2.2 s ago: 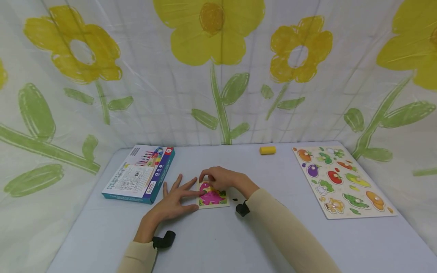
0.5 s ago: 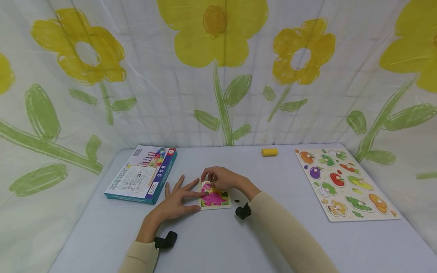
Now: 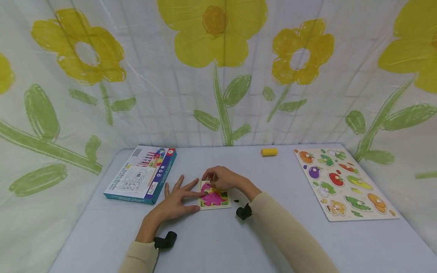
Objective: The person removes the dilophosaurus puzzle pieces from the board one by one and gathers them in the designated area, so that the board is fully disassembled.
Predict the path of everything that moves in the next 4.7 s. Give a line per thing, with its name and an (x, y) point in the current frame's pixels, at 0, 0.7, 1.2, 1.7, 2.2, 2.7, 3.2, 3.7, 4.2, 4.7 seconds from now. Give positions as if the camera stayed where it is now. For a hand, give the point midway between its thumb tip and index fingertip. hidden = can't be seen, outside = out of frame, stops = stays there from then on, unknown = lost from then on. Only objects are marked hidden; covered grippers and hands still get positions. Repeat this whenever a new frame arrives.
pink dinosaur head puzzle piece: (207, 187) (206, 186) (206, 185) (212, 182) (229, 181) (237, 184) stops
right hand: (204, 184) (202, 182) (203, 180) (210, 179) (227, 177) (234, 180) stops

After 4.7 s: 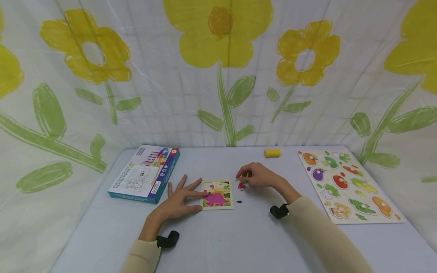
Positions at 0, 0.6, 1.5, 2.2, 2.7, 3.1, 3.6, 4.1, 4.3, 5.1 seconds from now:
right hand: (236, 181) (214, 186) (211, 190) (212, 189) (214, 184) (215, 183) (211, 189) (213, 187) (213, 184) (215, 182)

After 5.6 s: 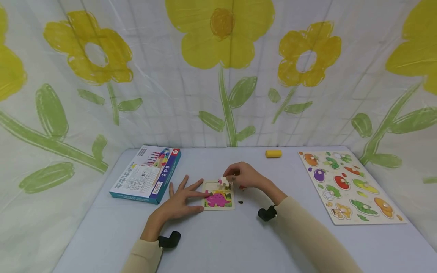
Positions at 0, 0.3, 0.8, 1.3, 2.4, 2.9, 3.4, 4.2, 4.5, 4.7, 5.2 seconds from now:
pale puzzle piece with pink spots: (223, 182) (236, 182) (252, 184) stops
right hand: (223, 179) (236, 179) (251, 180) (253, 182) (253, 182) (248, 179) (226, 189) (222, 192) (222, 192) (222, 192) (222, 186)

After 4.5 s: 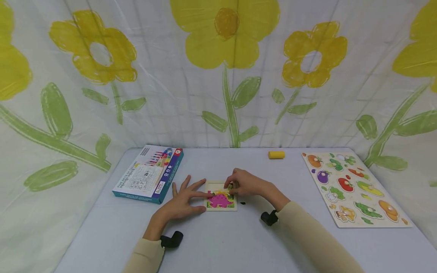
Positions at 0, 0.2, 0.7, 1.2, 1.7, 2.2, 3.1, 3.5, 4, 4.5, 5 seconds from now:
pale corner puzzle piece with green leaves: (230, 187) (231, 187) (229, 187) (230, 187) (231, 186) (235, 185) (270, 187) stops
right hand: (225, 192) (225, 192) (225, 187) (226, 184) (228, 183) (234, 180) (268, 182) (268, 182) (267, 182) (266, 182) (244, 183)

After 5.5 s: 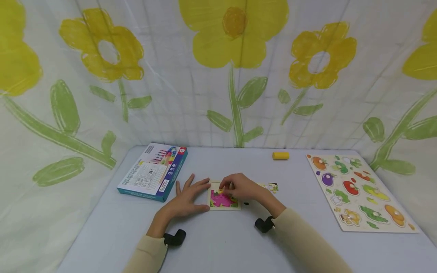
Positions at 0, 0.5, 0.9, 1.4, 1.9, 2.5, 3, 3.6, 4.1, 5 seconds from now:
pink dinosaur neck puzzle piece: (215, 196) (216, 196) (215, 196) (215, 195) (216, 194) (216, 194) (217, 192) (235, 189) (249, 195) (249, 196)
right hand: (219, 192) (217, 194) (217, 194) (217, 194) (216, 193) (215, 191) (217, 189) (237, 186) (249, 193) (250, 194)

